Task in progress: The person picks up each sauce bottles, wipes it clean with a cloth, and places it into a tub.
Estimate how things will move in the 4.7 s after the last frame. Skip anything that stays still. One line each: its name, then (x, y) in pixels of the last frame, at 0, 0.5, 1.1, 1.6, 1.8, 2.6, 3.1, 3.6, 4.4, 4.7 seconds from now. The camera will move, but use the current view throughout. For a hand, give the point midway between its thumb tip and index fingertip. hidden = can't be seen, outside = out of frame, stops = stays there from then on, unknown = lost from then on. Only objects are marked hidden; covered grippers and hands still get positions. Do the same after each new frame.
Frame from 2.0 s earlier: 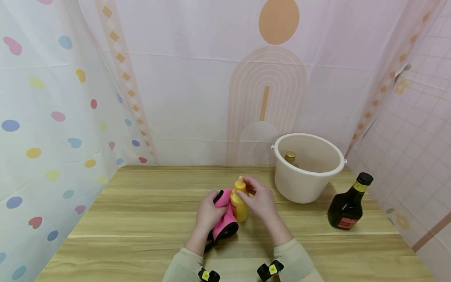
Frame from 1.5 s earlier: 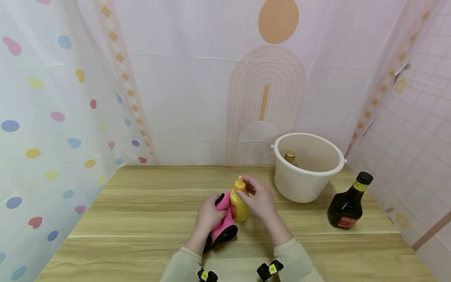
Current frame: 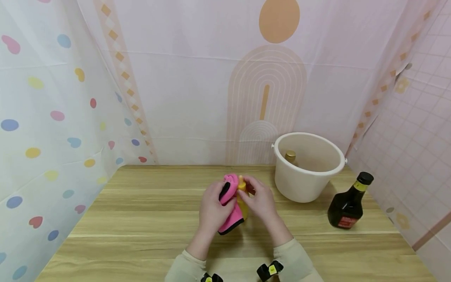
pink cloth with black trim: (230, 206) (229, 210) (225, 212) (223, 216) (222, 217) (217, 222) (213, 223) (210, 224) (211, 217) (213, 215)
left hand: (223, 191) (221, 196) (217, 201) (212, 208) (211, 210) (210, 214) (211, 219) (209, 218) (203, 204) (204, 203)

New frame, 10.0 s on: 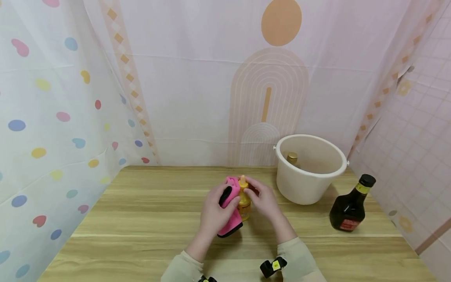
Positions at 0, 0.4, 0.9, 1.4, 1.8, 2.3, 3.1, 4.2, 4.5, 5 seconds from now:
pink cloth with black trim: (230, 208) (231, 209) (231, 211) (228, 215) (223, 221) (220, 223) (214, 225) (204, 218) (205, 216) (209, 211)
left hand: (225, 190) (226, 187) (227, 195) (224, 199) (223, 203) (223, 206) (222, 213) (208, 201) (208, 198) (208, 194)

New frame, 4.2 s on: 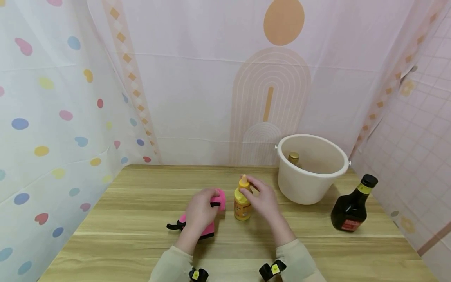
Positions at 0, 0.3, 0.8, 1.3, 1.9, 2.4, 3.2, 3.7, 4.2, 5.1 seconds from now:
pink cloth with black trim: (205, 217) (207, 215) (210, 211) (215, 206) (228, 203) (228, 207) (225, 210) (224, 215) (220, 222) (212, 219)
left hand: (209, 200) (210, 198) (210, 193) (215, 189) (228, 188) (227, 194) (225, 197) (224, 199) (224, 203) (218, 204)

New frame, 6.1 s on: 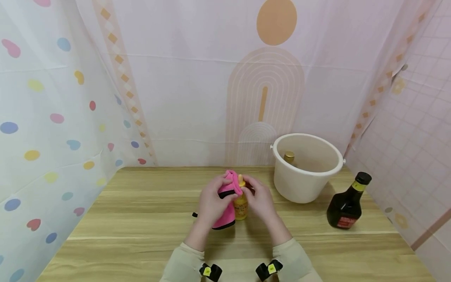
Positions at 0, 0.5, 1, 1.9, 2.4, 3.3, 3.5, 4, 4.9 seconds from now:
pink cloth with black trim: (225, 201) (225, 205) (224, 208) (220, 216) (215, 223) (211, 225) (211, 224) (206, 221) (214, 205)
left hand: (225, 187) (224, 192) (224, 193) (221, 200) (221, 206) (219, 213) (218, 213) (212, 206) (217, 188)

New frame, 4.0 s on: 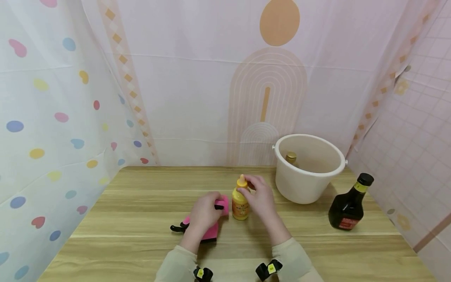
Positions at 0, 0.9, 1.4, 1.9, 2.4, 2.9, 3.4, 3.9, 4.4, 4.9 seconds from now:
pink cloth with black trim: (208, 220) (216, 205) (225, 203) (225, 204) (223, 206) (222, 208) (221, 209) (217, 219) (215, 224) (210, 224)
left hand: (214, 205) (219, 188) (226, 188) (227, 191) (225, 194) (224, 194) (223, 195) (222, 202) (222, 210) (216, 212)

